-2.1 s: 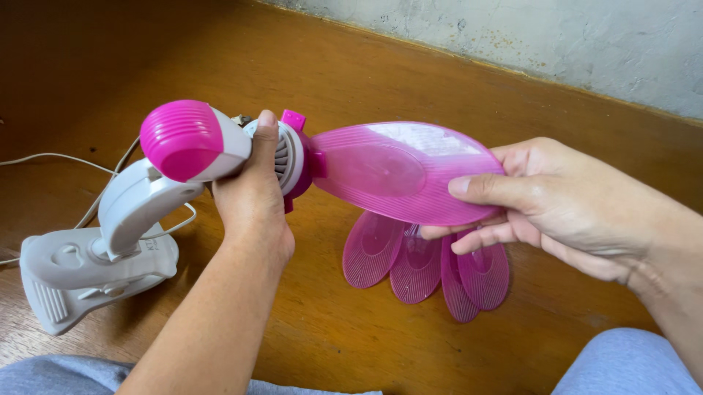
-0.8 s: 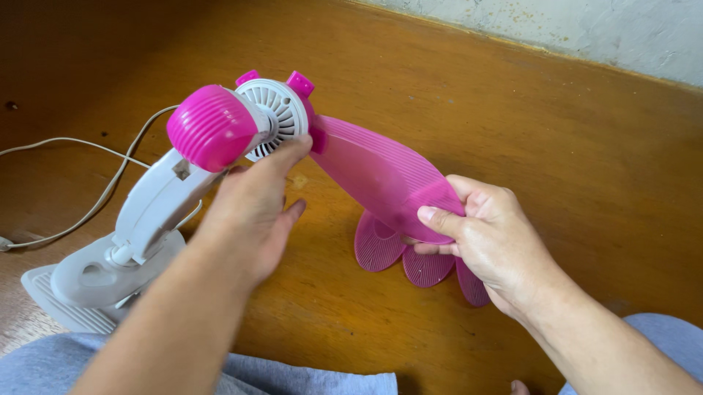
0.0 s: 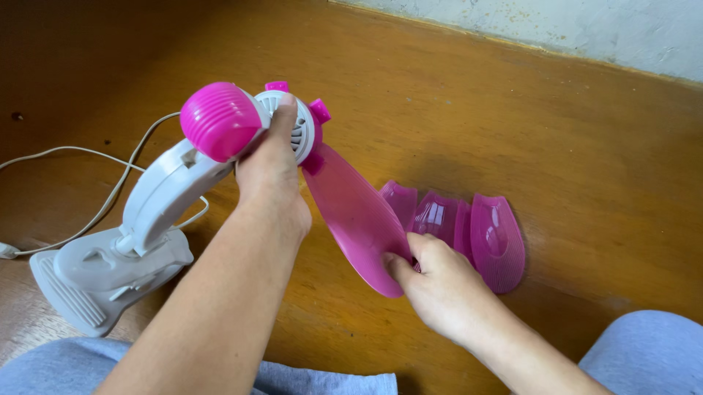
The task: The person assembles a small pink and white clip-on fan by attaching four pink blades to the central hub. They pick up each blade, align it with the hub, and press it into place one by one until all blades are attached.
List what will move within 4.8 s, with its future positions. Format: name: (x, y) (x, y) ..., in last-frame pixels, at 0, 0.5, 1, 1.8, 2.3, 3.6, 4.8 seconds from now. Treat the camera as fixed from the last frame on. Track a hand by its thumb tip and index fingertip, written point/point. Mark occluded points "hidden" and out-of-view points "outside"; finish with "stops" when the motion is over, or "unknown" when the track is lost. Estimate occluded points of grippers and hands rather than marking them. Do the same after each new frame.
pink and white clip-on fan: (198, 162) (212, 173) (207, 173) (208, 161) (213, 163) (217, 163) (227, 160)
translucent pink fan blade: (357, 219) (348, 247) (328, 263) hidden hidden hidden (240, 246)
left hand: (291, 97)/(269, 120) (305, 111)/(285, 127) (295, 96)/(289, 124) (298, 91)/(308, 124) (301, 98)/(309, 129) (312, 113)/(310, 138) (328, 115)/(320, 139)
right hand: (374, 249)/(371, 243) (358, 295)/(369, 311) (329, 308)/(326, 308) (304, 296)/(286, 278) (364, 234)/(346, 227) (442, 241)/(437, 239) (453, 268)/(459, 252)

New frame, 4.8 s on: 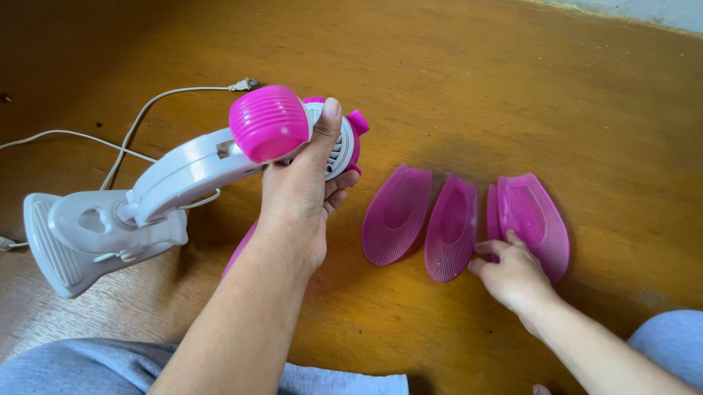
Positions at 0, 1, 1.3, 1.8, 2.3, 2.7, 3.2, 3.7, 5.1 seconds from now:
pink and white clip-on fan: (225, 156) (226, 158) (227, 162) (230, 163) (219, 159) (196, 138) (188, 132) (178, 118) (215, 143)
translucent pink fan blade: (244, 248) hidden hidden hidden hidden hidden (184, 213) (259, 206) (301, 298)
translucent pink fan blade: (533, 224) (480, 231) (472, 230) (475, 176) (416, 276) (440, 240) (507, 228) (510, 240) (459, 292)
left hand: (334, 104)/(326, 128) (331, 107)/(330, 137) (334, 115)/(331, 144) (331, 114)/(331, 146) (324, 106)/(324, 135) (310, 111)/(308, 143) (304, 98)/(299, 144) (288, 88)/(267, 123) (338, 121)/(325, 133)
right hand: (469, 260)/(475, 242) (481, 218)/(479, 216) (473, 211)/(466, 212) (491, 164)/(490, 160) (409, 192)/(412, 206) (446, 165)/(428, 141) (484, 155)/(472, 139) (477, 165)/(472, 144) (447, 203)/(451, 151)

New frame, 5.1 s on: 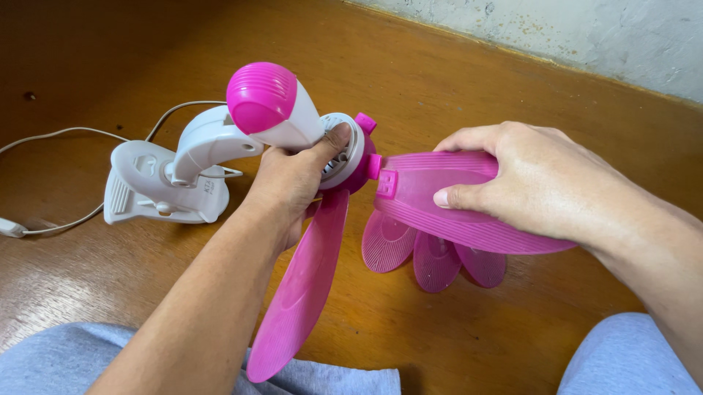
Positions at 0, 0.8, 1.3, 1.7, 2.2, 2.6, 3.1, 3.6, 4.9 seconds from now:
translucent pink fan blade: (302, 283) (305, 278) (304, 274) (305, 272) (308, 270) (311, 269) (312, 264) stops
translucent pink fan blade: (472, 203) (469, 192) (475, 187) (478, 183) (475, 181) (479, 182) (481, 179) (478, 174) (476, 170)
left hand: (350, 123)/(334, 135) (354, 127)/(338, 136) (353, 119)/(338, 130) (351, 119)/(336, 128) (354, 119)/(341, 130) (353, 113)/(339, 124) (351, 108)/(337, 122) (350, 104)/(335, 119) (350, 111)/(339, 123)
right hand: (441, 201)/(445, 158) (440, 193)/(442, 150) (446, 185)/(451, 140) (447, 181)/(450, 135) (444, 179)/(448, 138) (448, 179)/(453, 137) (450, 176)/(455, 133) (445, 171)/(452, 131) (445, 167)/(453, 127)

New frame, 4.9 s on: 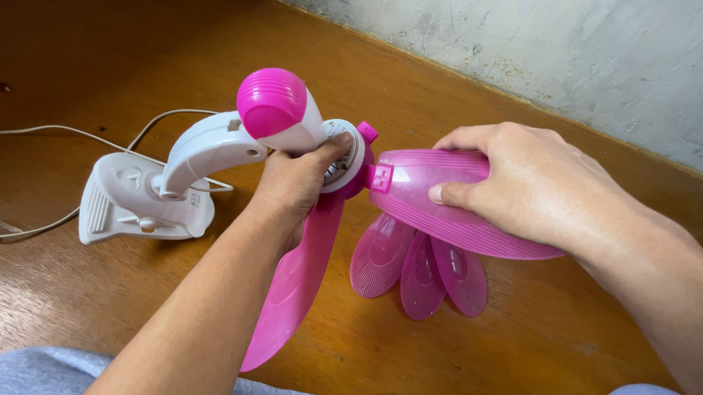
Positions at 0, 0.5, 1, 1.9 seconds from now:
left hand: (347, 135)/(335, 145) (349, 133)/(331, 144) (353, 140)/(341, 148) (358, 150)/(349, 153)

